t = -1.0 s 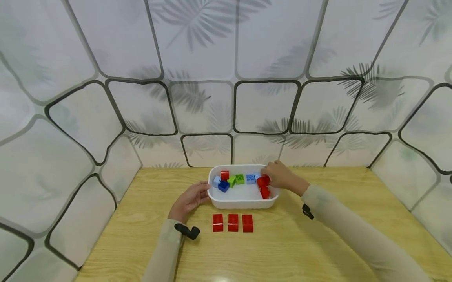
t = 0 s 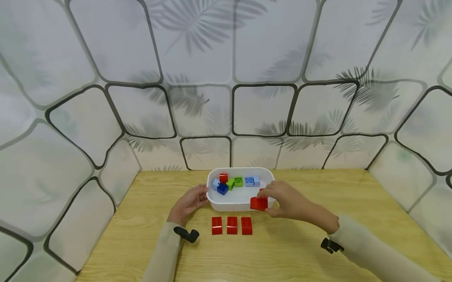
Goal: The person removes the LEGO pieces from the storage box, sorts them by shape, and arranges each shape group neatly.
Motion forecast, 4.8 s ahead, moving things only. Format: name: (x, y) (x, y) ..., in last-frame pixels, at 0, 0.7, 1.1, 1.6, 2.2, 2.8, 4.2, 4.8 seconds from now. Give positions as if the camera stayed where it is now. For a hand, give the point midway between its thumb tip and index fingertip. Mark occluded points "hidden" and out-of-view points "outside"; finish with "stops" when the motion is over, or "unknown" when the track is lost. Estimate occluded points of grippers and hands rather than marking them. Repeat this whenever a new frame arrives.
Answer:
short red LEGO piece: (258, 204) (265, 222) (264, 224) stops
right hand: (263, 204) (265, 222) (265, 227) (265, 227) (262, 227) (260, 223) (266, 189) (263, 192)

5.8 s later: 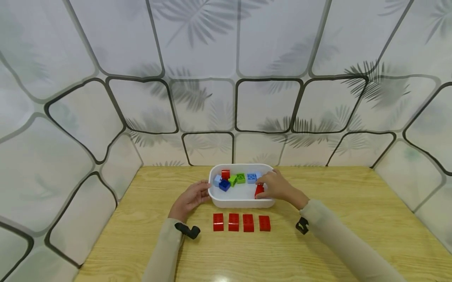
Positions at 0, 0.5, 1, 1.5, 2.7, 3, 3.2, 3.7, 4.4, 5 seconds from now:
red LEGO piece: (259, 191) (259, 191) (257, 187) (258, 179) (274, 212) (277, 217) (278, 220) stops
right hand: (256, 192) (256, 190) (255, 188) (256, 179) (270, 214) (273, 218) (274, 220) stops

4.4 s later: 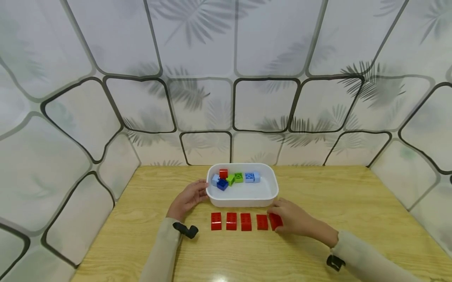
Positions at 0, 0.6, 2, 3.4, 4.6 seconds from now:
right hand: (271, 221) (271, 221) (267, 219) (226, 171) (224, 175)

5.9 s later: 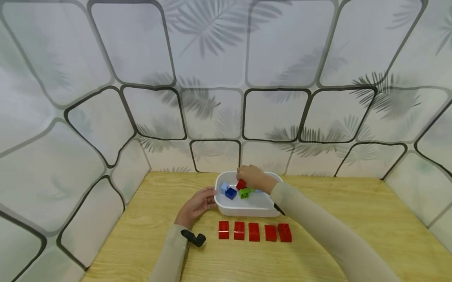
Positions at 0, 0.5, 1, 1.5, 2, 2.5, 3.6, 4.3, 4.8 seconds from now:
red LEGO piece: (242, 185) (241, 181) (245, 183) (260, 192) (283, 206) (296, 215) (304, 230) stops
right hand: (243, 183) (243, 181) (248, 185) (264, 194) (287, 208) (300, 216) (309, 238) (304, 238) (299, 232)

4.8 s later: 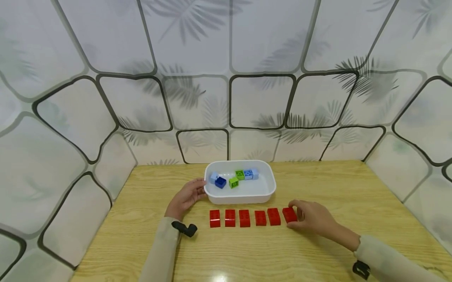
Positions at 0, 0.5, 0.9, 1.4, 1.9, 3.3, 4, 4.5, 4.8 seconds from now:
right hand: (287, 216) (285, 217) (285, 213) (282, 200) (271, 185) (232, 179) (231, 183) stops

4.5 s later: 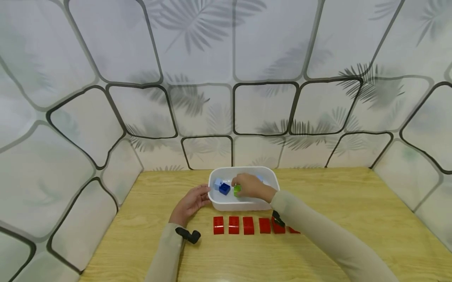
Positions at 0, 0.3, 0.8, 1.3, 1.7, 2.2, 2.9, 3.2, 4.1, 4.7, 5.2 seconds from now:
lime green square LEGO brick: (237, 190) (238, 189) (237, 189) (236, 202) (231, 221) (225, 236) (219, 243) stops
right hand: (235, 191) (234, 189) (235, 190) (237, 205) (231, 224) (225, 241) (220, 248) (218, 247) (217, 245) (224, 215) (239, 185)

